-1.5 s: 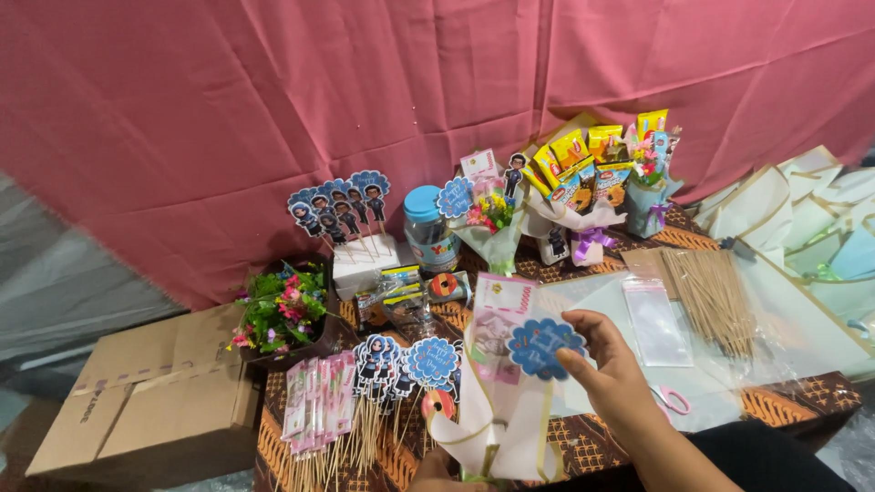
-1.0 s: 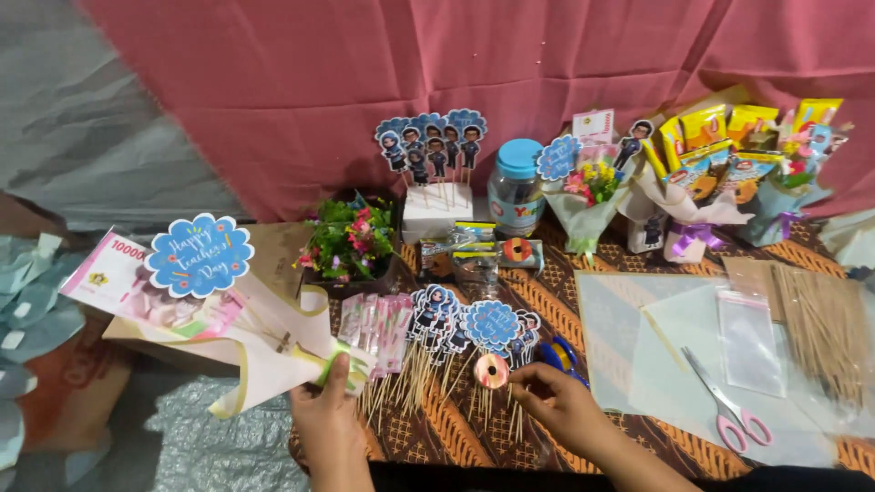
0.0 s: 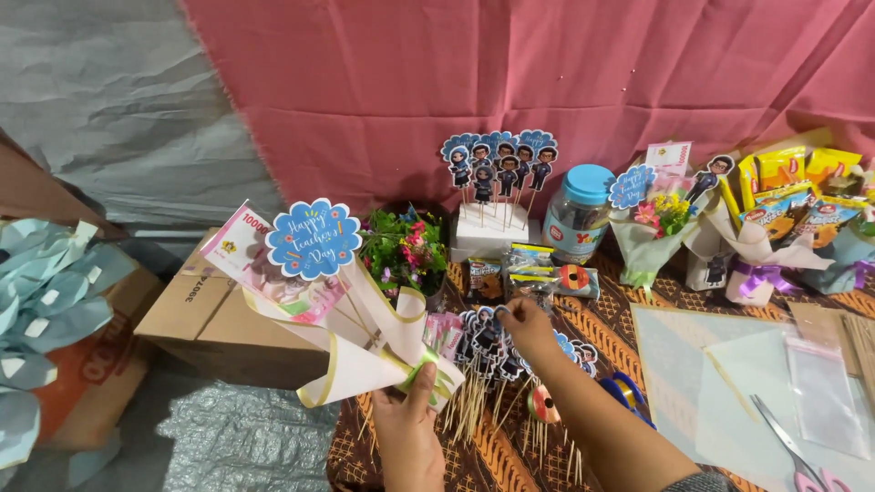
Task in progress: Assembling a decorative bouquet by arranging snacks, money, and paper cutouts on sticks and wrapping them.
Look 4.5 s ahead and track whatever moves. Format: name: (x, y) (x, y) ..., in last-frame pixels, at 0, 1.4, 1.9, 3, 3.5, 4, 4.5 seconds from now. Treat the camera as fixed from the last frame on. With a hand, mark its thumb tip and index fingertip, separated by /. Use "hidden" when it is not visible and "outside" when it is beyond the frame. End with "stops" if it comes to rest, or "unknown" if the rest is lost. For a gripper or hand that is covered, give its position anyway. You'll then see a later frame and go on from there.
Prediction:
white paper-wrapped money bouquet: (355, 332) (660, 434) (670, 464) (661, 445) (640, 435) stops
hijab teacher cutout on a stick: (495, 332) outside outside outside hidden hidden outside
blue Happy Teacher's Day topper: (313, 239) (765, 466) outside outside outside outside outside
left hand: (429, 373)/(400, 354) (578, 477)/(574, 429) (576, 435)/(550, 377) (574, 389)/(566, 362) (556, 395)/(560, 363) unknown
right hand: (502, 315)/(505, 318) outside outside outside outside outside outside

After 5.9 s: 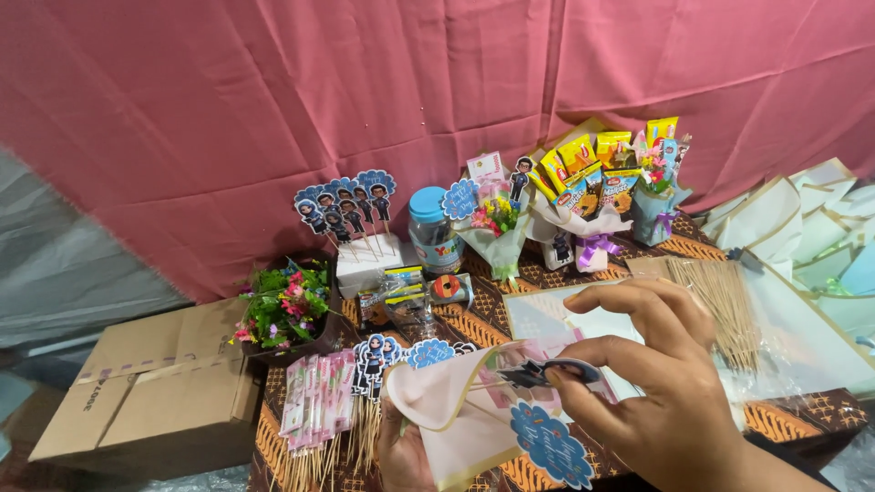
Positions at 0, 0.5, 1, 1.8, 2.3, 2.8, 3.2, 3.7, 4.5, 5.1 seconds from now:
hijab teacher cutout on a stick: (550, 373) (546, 374) (546, 366) (547, 313) (543, 309) (546, 304) (546, 301) (548, 304) (545, 304) (536, 311)
right hand: (563, 385)/(563, 374) (561, 386)/(562, 375) (559, 374)/(564, 368) (561, 310)/(558, 303) (557, 304)/(557, 300) (557, 300)/(564, 300) (556, 298)/(565, 299) (559, 301)/(563, 298) (554, 302)/(559, 296) (546, 306)/(550, 301)

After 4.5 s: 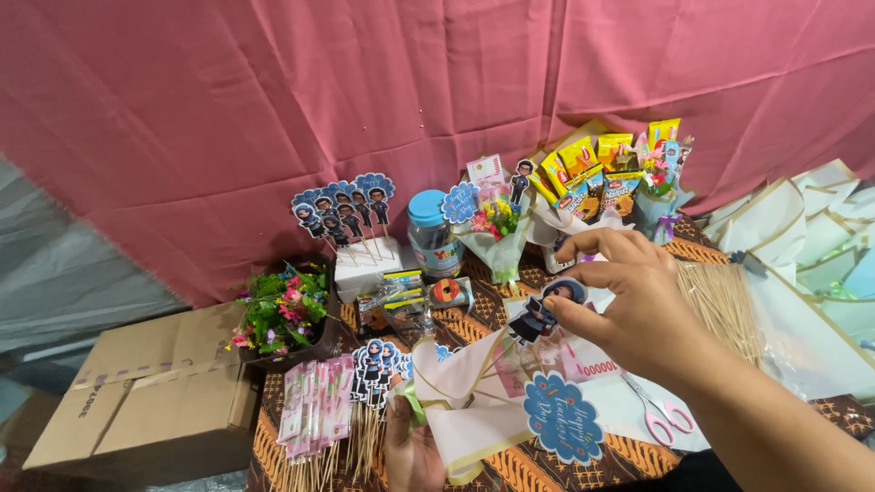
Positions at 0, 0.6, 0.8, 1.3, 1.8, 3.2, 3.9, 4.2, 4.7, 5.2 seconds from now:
white paper-wrapped money bouquet: (481, 400) (482, 403) (482, 403) (484, 405) (485, 407) (553, 350) (491, 418) (495, 420) (503, 416) (498, 427)
hijab teacher cutout on a stick: (545, 310) (536, 318) (534, 319) (532, 325) (528, 330) (513, 285) (422, 386) (428, 392) (432, 393) (433, 401)
blue Happy Teacher's Day topper: (563, 417) (563, 421) (566, 426) (567, 434) (565, 439) (604, 299) (490, 368) (498, 373) (516, 365) (510, 379)
left hand: (395, 401)/(406, 375) (393, 405)/(403, 380) (397, 405)/(401, 378) (396, 407)/(407, 381) (396, 409)/(404, 383) (505, 437)/(485, 385) (426, 385)/(424, 382) (435, 395)/(423, 389) (436, 397)/(430, 396) (438, 405)/(432, 407)
right hand: (554, 309)/(560, 302) (547, 313)/(550, 308) (541, 315)/(545, 310) (539, 321)/(540, 317) (535, 326)/(536, 320) (542, 438)/(542, 404) (524, 479)/(519, 436) (525, 468)/(522, 447) (528, 465)/(525, 454) (530, 463)/(523, 456)

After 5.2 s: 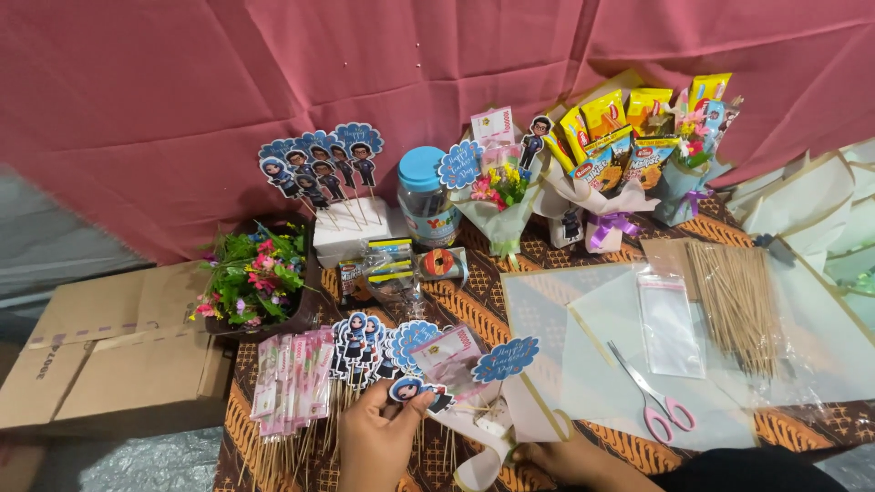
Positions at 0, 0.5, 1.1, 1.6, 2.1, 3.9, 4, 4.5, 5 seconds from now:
white paper-wrapped money bouquet: (489, 410) (495, 409) (496, 399) (485, 407) (495, 413) (498, 407) (494, 415) (502, 410) (535, 359)
hijab teacher cutout on a stick: (420, 394) (432, 396) (435, 394) (429, 396) (438, 396) (446, 394) (444, 398) (439, 398) (494, 279)
blue Happy Teacher's Day topper: (506, 359) (514, 361) (518, 350) (505, 362) (521, 367) (530, 364) (519, 375) (526, 367) (580, 281)
left hand: (426, 400)/(418, 400) (437, 404)/(428, 400) (441, 400)/(432, 397) (432, 402)/(423, 398) (442, 402)/(429, 386) (454, 401)/(444, 393) (454, 405)/(438, 388) (449, 411)/(431, 388) (535, 483)/(515, 396)
right hand: (522, 450)/(515, 442) (522, 450)/(515, 447) (520, 446)/(517, 441) (530, 448)/(511, 443) (516, 457)/(514, 448) (517, 459)/(520, 437) (514, 456)/(523, 430) (513, 453)/(520, 427) (530, 446)/(534, 418)

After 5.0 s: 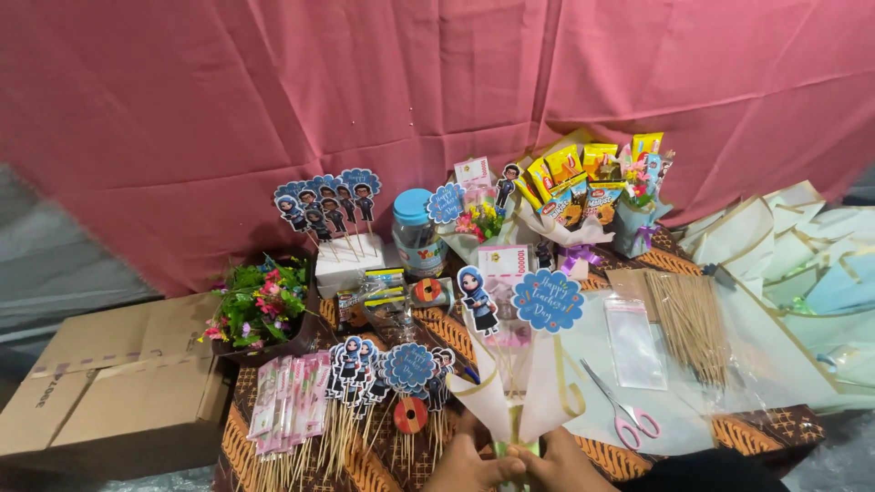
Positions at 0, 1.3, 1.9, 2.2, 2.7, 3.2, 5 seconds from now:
white paper-wrapped money bouquet: (514, 369) (538, 389) (551, 408) (551, 411) (547, 399) (541, 402) hidden
hijab teacher cutout on a stick: (477, 301) (498, 338) (519, 357) (520, 361) (509, 344) (498, 348) hidden
blue Happy Teacher's Day topper: (548, 301) (575, 339) (596, 354) (597, 356) (589, 350) (582, 358) hidden
left hand: (514, 463)/(498, 401) (532, 472)/(527, 415) (552, 488)/(544, 429) (551, 491)/(541, 429) (546, 483)/(535, 430) (532, 478)/(524, 417) unknown
right hand: (514, 453)/(518, 430) (571, 399)/(579, 390) (576, 400)/(577, 397) (578, 403)/(578, 398) (577, 399)/(602, 413) (634, 400)/(653, 381) unknown

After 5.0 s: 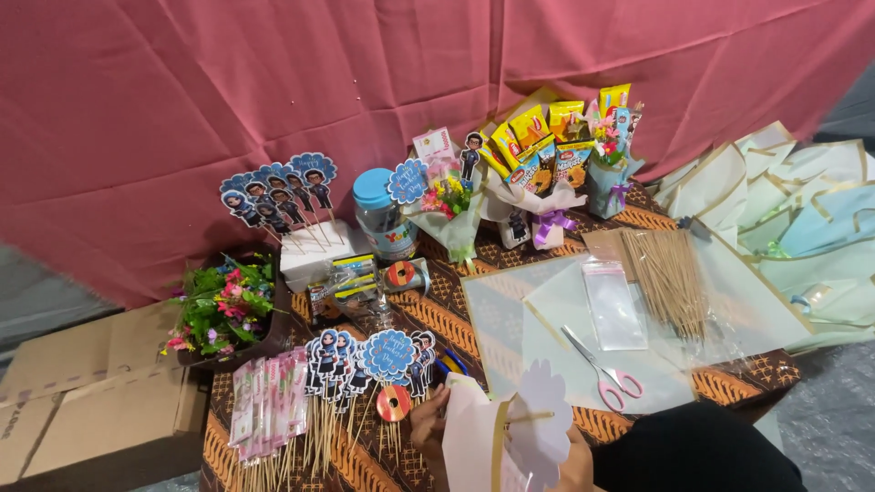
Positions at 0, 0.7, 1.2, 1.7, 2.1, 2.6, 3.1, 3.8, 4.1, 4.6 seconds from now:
blue Happy Teacher's Day topper: hidden hidden (529, 381) (546, 416) (533, 394) (537, 394) (534, 391) (542, 386) (543, 382) (544, 376)

